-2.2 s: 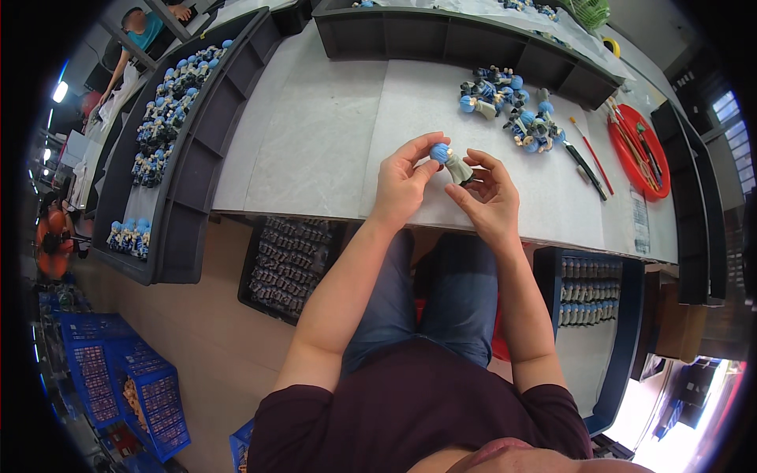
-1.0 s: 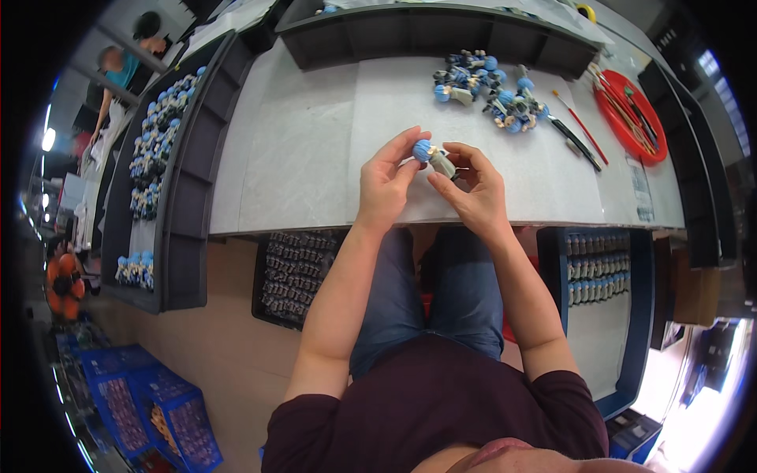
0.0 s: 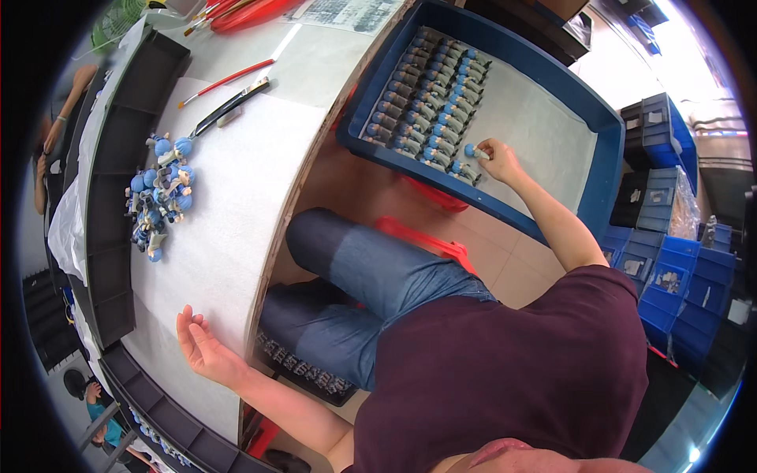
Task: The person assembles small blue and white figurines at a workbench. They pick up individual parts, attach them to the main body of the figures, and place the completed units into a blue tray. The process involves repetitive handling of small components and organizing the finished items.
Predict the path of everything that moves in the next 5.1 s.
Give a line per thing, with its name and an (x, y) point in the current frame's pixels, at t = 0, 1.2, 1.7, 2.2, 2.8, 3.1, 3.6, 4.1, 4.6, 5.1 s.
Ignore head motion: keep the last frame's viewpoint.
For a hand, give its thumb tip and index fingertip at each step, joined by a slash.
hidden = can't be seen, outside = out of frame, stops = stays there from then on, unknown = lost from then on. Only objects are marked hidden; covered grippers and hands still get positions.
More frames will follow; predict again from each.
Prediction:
blue-haired figurine: hidden (162, 202) (188, 300) (198, 310) (199, 308) (198, 310) (200, 311) (197, 308) stops
left hand: (190, 326)/(181, 313) (204, 302)/(194, 292) (187, 321)/(177, 306) (184, 324)/(176, 308) (184, 322)/(179, 306) (183, 322)/(179, 305) (184, 322)/(179, 304) (183, 321)/(177, 304) (185, 323)/(175, 306) (191, 320)/(173, 307)
right hand: (480, 159)/(481, 147) (172, 194)/(147, 203) (184, 290)/(179, 275) (204, 303)/(201, 294) (206, 303)/(201, 296) (204, 307)/(200, 299) (211, 314)/(202, 302) (210, 310)/(202, 298) (211, 312)/(196, 297) (215, 294)/(187, 282)

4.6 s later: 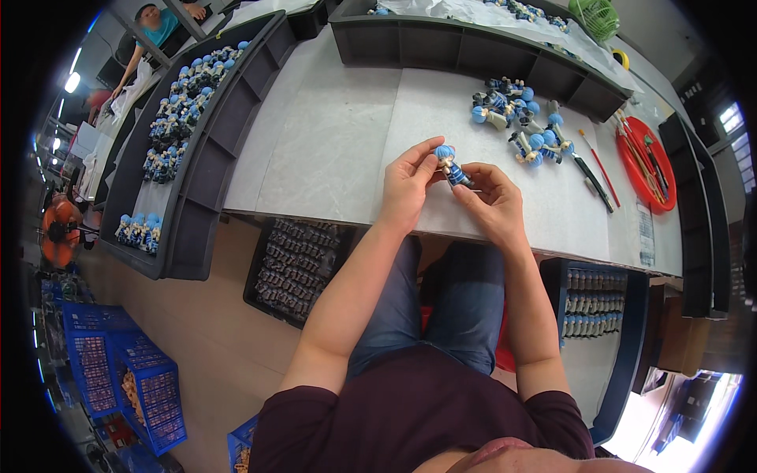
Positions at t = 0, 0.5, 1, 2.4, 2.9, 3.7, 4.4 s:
left hand: (436, 153)/(444, 140) (443, 162)/(445, 138) (440, 164)/(441, 133) (441, 154)/(447, 143) (435, 150)/(446, 146) (444, 158)/(453, 146) (443, 168)/(444, 145)
right hand: (459, 189)/(463, 167) (469, 189)/(476, 159) (468, 194)/(471, 161) (454, 187)/(456, 170) (450, 192)/(457, 168) (456, 185)/(465, 159) (500, 176)/(507, 159)

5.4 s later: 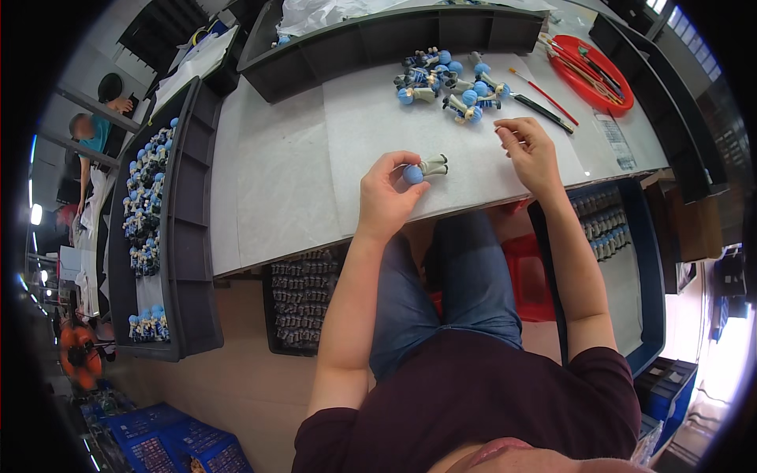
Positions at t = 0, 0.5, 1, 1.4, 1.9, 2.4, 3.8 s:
blue-haired figurine: (426, 169) (435, 175) (433, 175) (436, 174) (434, 176) (434, 179) (121, 176)
small gray scraper blade: (499, 128) (470, 156) (449, 157) (453, 155) (445, 157) (445, 157) (535, 126)
left hand: (425, 185)/(419, 163) (439, 193)/(430, 171) (446, 193)/(420, 148) (447, 193)/(421, 145) (450, 195)/(421, 143) (450, 195)/(423, 146) (125, 181)/(116, 172)
right hand: (500, 131)/(497, 124) (473, 159)/(472, 149) (450, 162)/(454, 145) (455, 158)/(458, 147) (452, 158)/(457, 150) (451, 155)/(456, 146) (495, 145)/(496, 137)

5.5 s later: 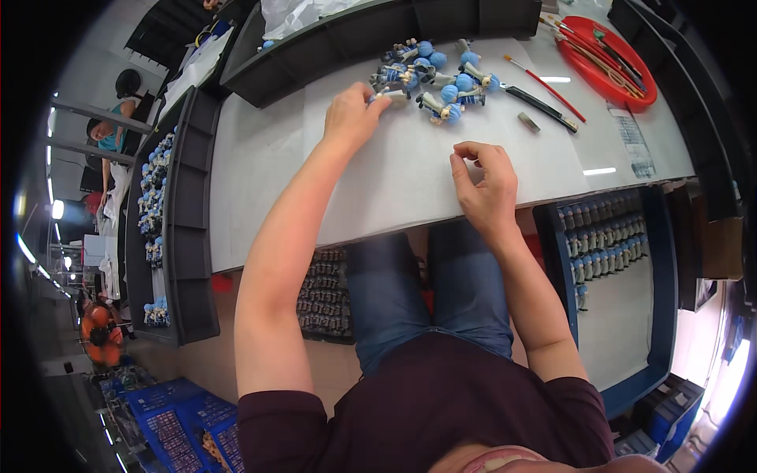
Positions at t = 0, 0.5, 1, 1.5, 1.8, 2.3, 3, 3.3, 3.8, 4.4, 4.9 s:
blue-haired figurine: (388, 98) (407, 179) (410, 176) (414, 187) stops
small gray scraper blade: (529, 123) (529, 123) (510, 110) (441, 163) (432, 161) (436, 159) (436, 167) (428, 165) (427, 167) (428, 156) (429, 163)
left hand: (388, 102)/(369, 99) (405, 171)/(397, 164) (416, 180)/(405, 159) (423, 189)/(411, 179) (423, 189)/(411, 181) stops
right hand: (457, 159)/(461, 149) (472, 147)/(474, 133) (508, 116)/(508, 107) (442, 159)/(439, 147) (435, 155)/(431, 144) (439, 152)/(439, 141) (434, 154)/(440, 151) (431, 155)/(439, 152) (435, 158)/(441, 157) (430, 153)/(438, 147) (433, 155)/(440, 143)

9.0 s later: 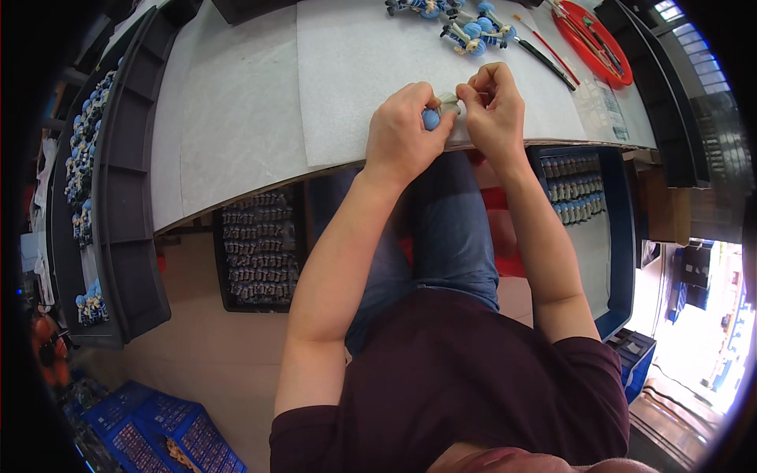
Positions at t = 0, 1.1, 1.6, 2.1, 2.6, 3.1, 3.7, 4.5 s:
blue-haired figurine: (440, 111) (437, 110) (433, 110) (429, 94) (412, 76) (407, 79) stops
small gray scraper blade: (459, 93) (516, 71) (495, 76) (522, 77) (545, 79) stops
left hand: (452, 114)/(430, 107) (448, 116)/(429, 107) (446, 117)/(428, 106) (426, 92)/(426, 82) (388, 69)/(394, 60) (380, 69)/(388, 59) (385, 68)/(393, 59) (380, 77)/(376, 57)
right hand: (459, 86)/(474, 83) (513, 67)/(529, 68) (495, 69)/(511, 64) (503, 68)/(509, 57) (418, 101)/(427, 71) (413, 105)/(425, 65) (413, 110)/(425, 65) (417, 119)/(426, 64)

